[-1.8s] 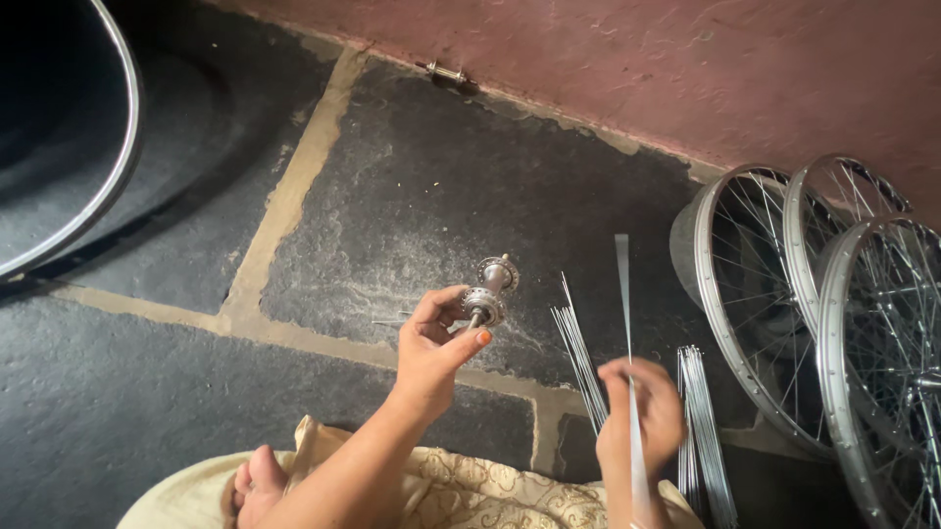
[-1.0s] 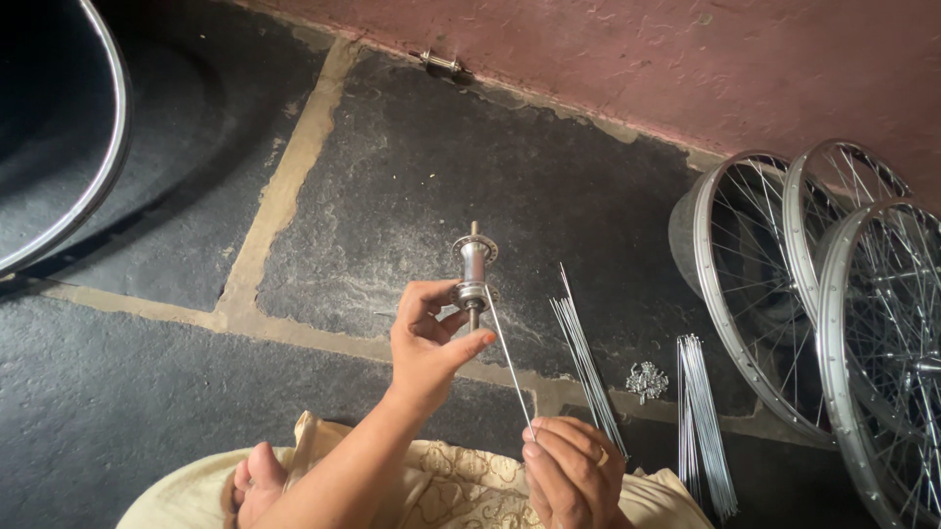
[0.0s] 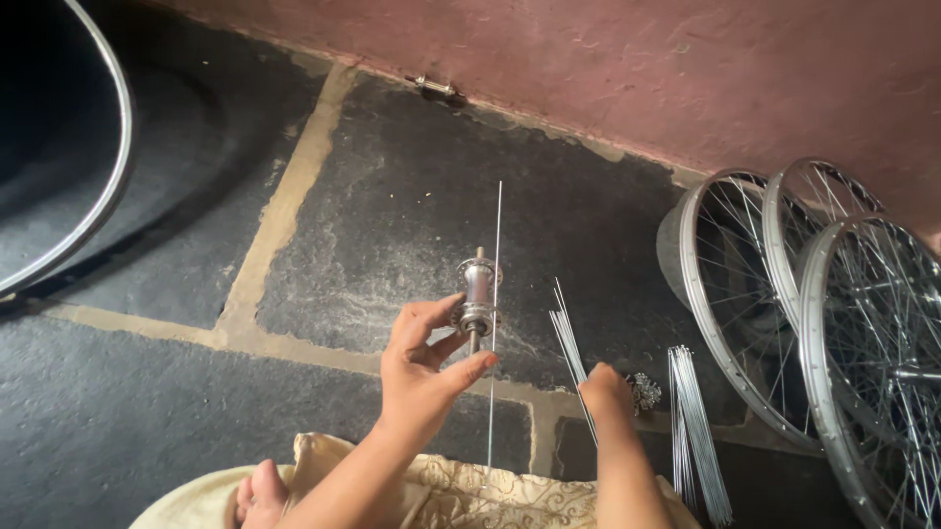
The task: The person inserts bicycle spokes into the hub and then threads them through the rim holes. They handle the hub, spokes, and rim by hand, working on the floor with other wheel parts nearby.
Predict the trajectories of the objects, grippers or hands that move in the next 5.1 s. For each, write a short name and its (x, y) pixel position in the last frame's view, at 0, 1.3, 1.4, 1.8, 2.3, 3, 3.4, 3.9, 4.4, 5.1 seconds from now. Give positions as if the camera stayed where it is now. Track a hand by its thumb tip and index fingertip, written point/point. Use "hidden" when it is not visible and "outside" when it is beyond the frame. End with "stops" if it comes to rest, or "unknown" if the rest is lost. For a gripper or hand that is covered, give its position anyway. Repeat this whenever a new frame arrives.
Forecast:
silver bicycle hub: (478, 295) (539, 376) (538, 373) (548, 377) (559, 379) (575, 388) (566, 382) (559, 388) (532, 409) (540, 389)
thin steel spoke: (494, 323) (561, 334) (569, 329) hidden hidden hidden hidden hidden hidden hidden
thin steel spoke: hidden (574, 377) (575, 381) (711, 420) (618, 457) (627, 455) (609, 499) hidden hidden hidden
thin steel spoke: hidden hidden hidden hidden hidden hidden hidden hidden (574, 362) (704, 402)
left hand: (491, 358)/(463, 298) (548, 433)/(457, 309) (548, 430)/(459, 312) (568, 447)/(466, 320) (580, 447)/(482, 333) (594, 458)/(492, 336) (587, 450)/(486, 327) (579, 456)/(489, 339) (552, 468)/(466, 344) (561, 453)/(470, 338)
right hand: (581, 386)/(594, 377) (592, 350)/(588, 343) (586, 347)/(579, 346) (693, 397)/(717, 391) outside outside outside (633, 343)/(644, 325) (574, 372)/(580, 367) (699, 388)/(699, 370)

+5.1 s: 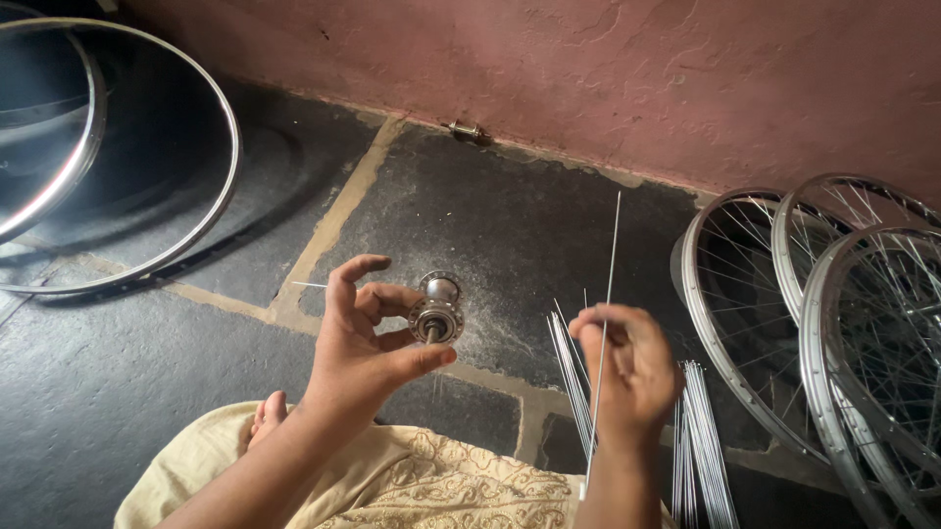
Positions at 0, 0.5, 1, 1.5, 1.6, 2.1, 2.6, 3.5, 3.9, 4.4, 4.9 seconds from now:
silver bicycle hub: (437, 306) (436, 301) (439, 305) (442, 308) (445, 310) (481, 340) (513, 323) (483, 307) (486, 334) (506, 365) (492, 358)
thin steel spoke: (603, 345) (518, 384) (486, 385) (404, 243) hidden hidden hidden hidden hidden hidden hidden
left hand: (445, 353)/(388, 265) (452, 360)/(391, 266) (457, 368)/(397, 273) (456, 373)/(399, 274) (458, 378)/(403, 277) (485, 413)/(471, 300) (475, 363)/(467, 320) (450, 352)/(450, 310) (462, 382)/(459, 335) (477, 411)/(478, 364) (466, 401)/(465, 365)
right hand: (598, 333)/(598, 316) (564, 456)/(547, 437) (517, 459)/(523, 457) (516, 358)/(519, 328) (511, 328)/(520, 295) (504, 319)/(482, 301) (548, 313)/(539, 283) (608, 293)/(611, 273) (532, 317)/(548, 277) (536, 312)/(560, 277) (532, 316)/(564, 280)

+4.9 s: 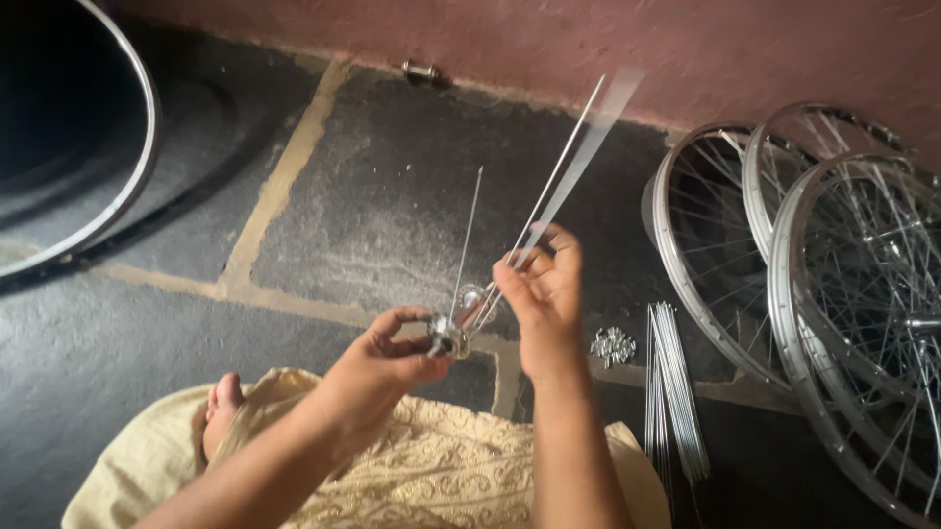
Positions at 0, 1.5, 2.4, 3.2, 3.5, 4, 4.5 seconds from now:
silver bicycle hub: (460, 319) (386, 256) (364, 225) (350, 223) (357, 226) (379, 239) (386, 239)
thin steel spoke: hidden (575, 292) (565, 343) (432, 348) (419, 347) (403, 338) (388, 325)
left hand: (435, 366)/(433, 327) (356, 288)/(362, 261) (352, 279)/(341, 232) (354, 284)/(332, 235) (368, 295)/(341, 240) (383, 302)/(362, 247) (385, 301)/(364, 247)
right hand: (499, 272)/(531, 231) (585, 308)/(583, 309) (522, 377)/(527, 346) (471, 452)/(478, 454) (444, 449)/(448, 451) (451, 319)/(450, 290) (363, 476)/(359, 436)

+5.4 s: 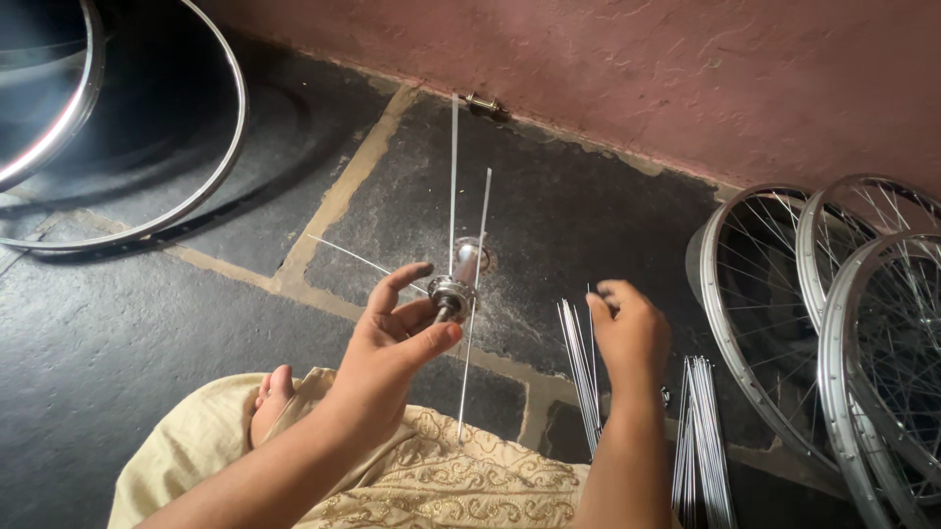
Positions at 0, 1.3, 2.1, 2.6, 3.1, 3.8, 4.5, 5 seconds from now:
silver bicycle hub: (460, 278) (457, 293) (439, 270) (429, 266) (434, 269) (448, 283) (471, 311) (479, 322)
thin steel spoke: (475, 301) (469, 314) (458, 288) (452, 282) (459, 283) (471, 298) (524, 297) hidden
thin steel spoke: hidden (589, 340) (593, 346) (515, 371) (489, 369) (468, 327) (462, 388) (455, 418)
left hand: (450, 333)/(429, 271) (451, 327)/(432, 293) (438, 318)/(413, 270) (435, 314)/(405, 265) (445, 321)/(414, 269) (456, 334)/(428, 282) (455, 344)/(444, 299) (469, 362)/(459, 312)
right hand: (592, 300)/(605, 289) (582, 376)/(586, 375) (588, 365)/(592, 338) (557, 460)/(559, 448) (519, 453)/(527, 460) (525, 350)/(524, 317) (555, 288)/(548, 275) (517, 305)/(503, 293)

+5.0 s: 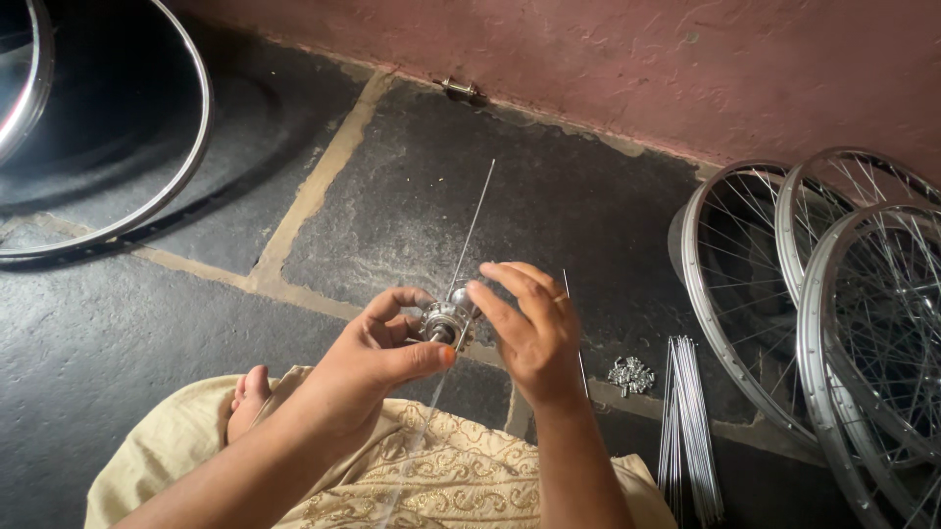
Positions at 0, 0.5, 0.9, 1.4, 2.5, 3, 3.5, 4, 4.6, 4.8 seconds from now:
silver bicycle hub: (451, 313) (467, 324) (449, 307) (442, 277) (464, 281) (474, 286) (456, 271) (433, 265) (431, 269) (438, 270)
thin steel spoke: (429, 411) (538, 285) (558, 284) hidden hidden hidden hidden hidden hidden hidden
left hand: (440, 354)/(431, 303) (438, 332)/(437, 307) (433, 341)/(422, 297) (447, 366)/(420, 295) (462, 358)/(438, 281) (460, 359)/(457, 282) (442, 334)/(430, 276) (423, 313)/(409, 268) (424, 310)/(408, 272) (430, 316)/(409, 279)
right hand: (490, 294)/(474, 282) (587, 266)/(581, 256) (619, 261)/(627, 242) (492, 299)/(489, 281) (448, 328)/(460, 290) (463, 333)/(472, 292) (505, 316)/(511, 306) (491, 342)/(503, 345) (548, 312)/(556, 306) (545, 298)/(558, 297)

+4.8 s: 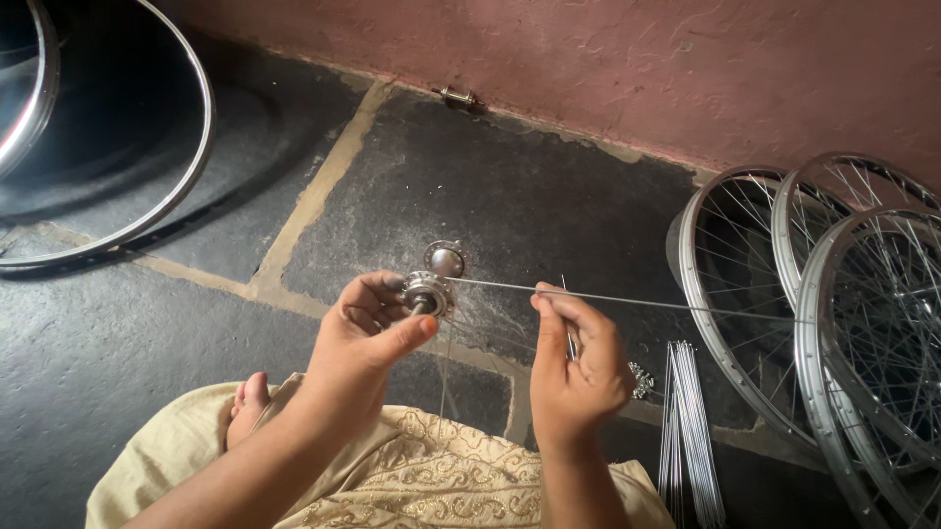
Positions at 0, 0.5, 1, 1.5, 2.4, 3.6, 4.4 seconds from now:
silver bicycle hub: (435, 278) (437, 272) (452, 278) (479, 309) (456, 283) (484, 328) (569, 368)
left hand: (427, 323)/(406, 287) (435, 333)/(407, 286) (438, 352)/(416, 297) (435, 366)/(439, 312) (425, 347)/(419, 297) (479, 384)/(462, 332) (216, 275)/(174, 263)
right hand: (541, 305)/(554, 303) (539, 287)/(544, 287) (494, 314)/(481, 305) (477, 351)/(462, 338) (499, 378)/(493, 349) (512, 317)/(506, 307) (630, 344)/(627, 370)

